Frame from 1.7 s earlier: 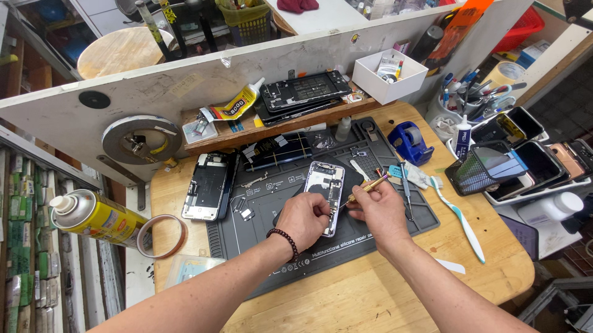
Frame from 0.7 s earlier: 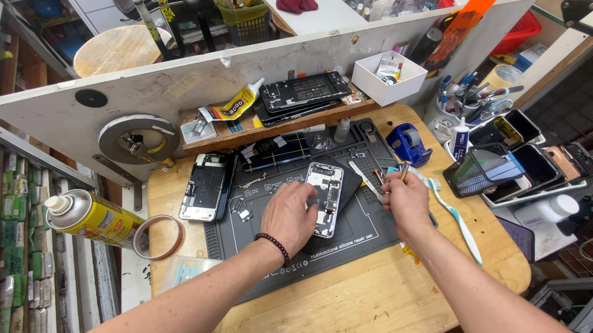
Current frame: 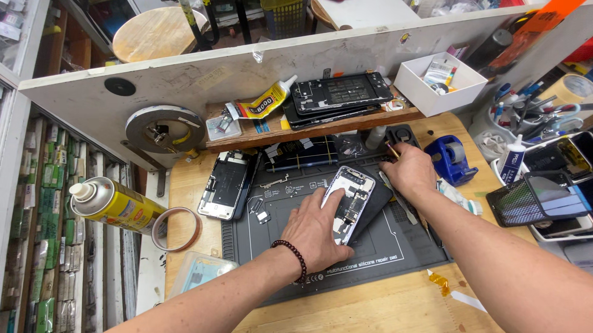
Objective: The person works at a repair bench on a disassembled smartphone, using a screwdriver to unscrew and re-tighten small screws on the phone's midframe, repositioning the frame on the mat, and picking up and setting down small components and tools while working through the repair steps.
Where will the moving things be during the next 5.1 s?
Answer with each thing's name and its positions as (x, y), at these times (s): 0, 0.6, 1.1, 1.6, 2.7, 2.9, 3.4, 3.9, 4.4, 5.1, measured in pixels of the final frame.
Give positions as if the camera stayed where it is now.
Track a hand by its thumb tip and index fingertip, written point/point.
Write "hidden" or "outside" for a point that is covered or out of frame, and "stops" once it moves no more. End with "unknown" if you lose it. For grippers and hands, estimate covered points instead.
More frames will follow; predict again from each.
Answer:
gold precision screwdriver: (393, 152) (400, 184) (386, 207) (382, 215) (369, 220) (368, 219) (369, 220) (364, 223) (370, 220) (374, 207)
small metal phone component: hidden (360, 192) (347, 213) (350, 237) (351, 230) (350, 231) (348, 231) (346, 231) (348, 234) hidden
left hand: (350, 258)/(338, 191) (364, 202)/(358, 184) (339, 217)/(339, 214) (350, 240)/(340, 231) (343, 227)/(344, 224) (342, 227)/(344, 223) (343, 238)/(343, 223) (342, 236)/(340, 220) (345, 235)/(345, 227) (343, 234)/(343, 228)
right hand: (382, 166)/(392, 150) (380, 194)/(383, 184) (372, 215)/(369, 208) (370, 229)/(368, 223) (354, 231)/(358, 230) (354, 230)/(357, 230) (353, 227)/(356, 230) (352, 236)/(354, 228) (351, 235)/(360, 229) (362, 216)/(364, 223)

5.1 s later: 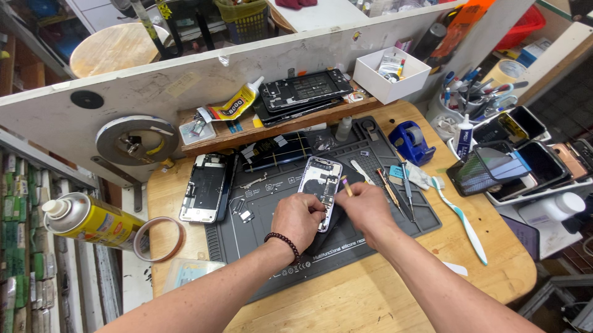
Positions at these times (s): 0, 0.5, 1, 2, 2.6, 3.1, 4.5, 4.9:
gold precision screwdriver: (347, 188) (353, 176) (351, 178) stops
right hand: (338, 198)/(340, 203) (347, 170)/(348, 171) (339, 182)/(341, 182) (335, 185)/(339, 184) (338, 187)/(341, 185) stops

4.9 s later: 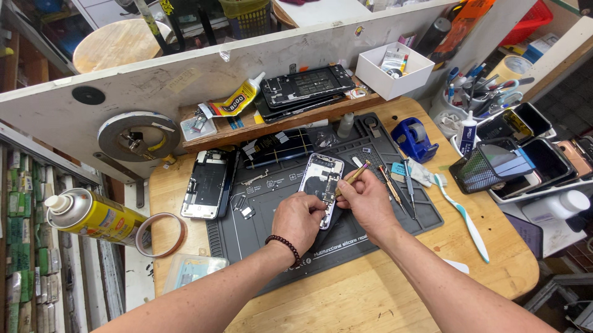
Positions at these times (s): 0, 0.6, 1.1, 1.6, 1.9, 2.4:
left hand: (321, 212)/(322, 208) (321, 213)/(321, 208) (321, 213)/(322, 209) (327, 198)/(320, 199) (322, 201)/(319, 201) (327, 202)/(320, 202)

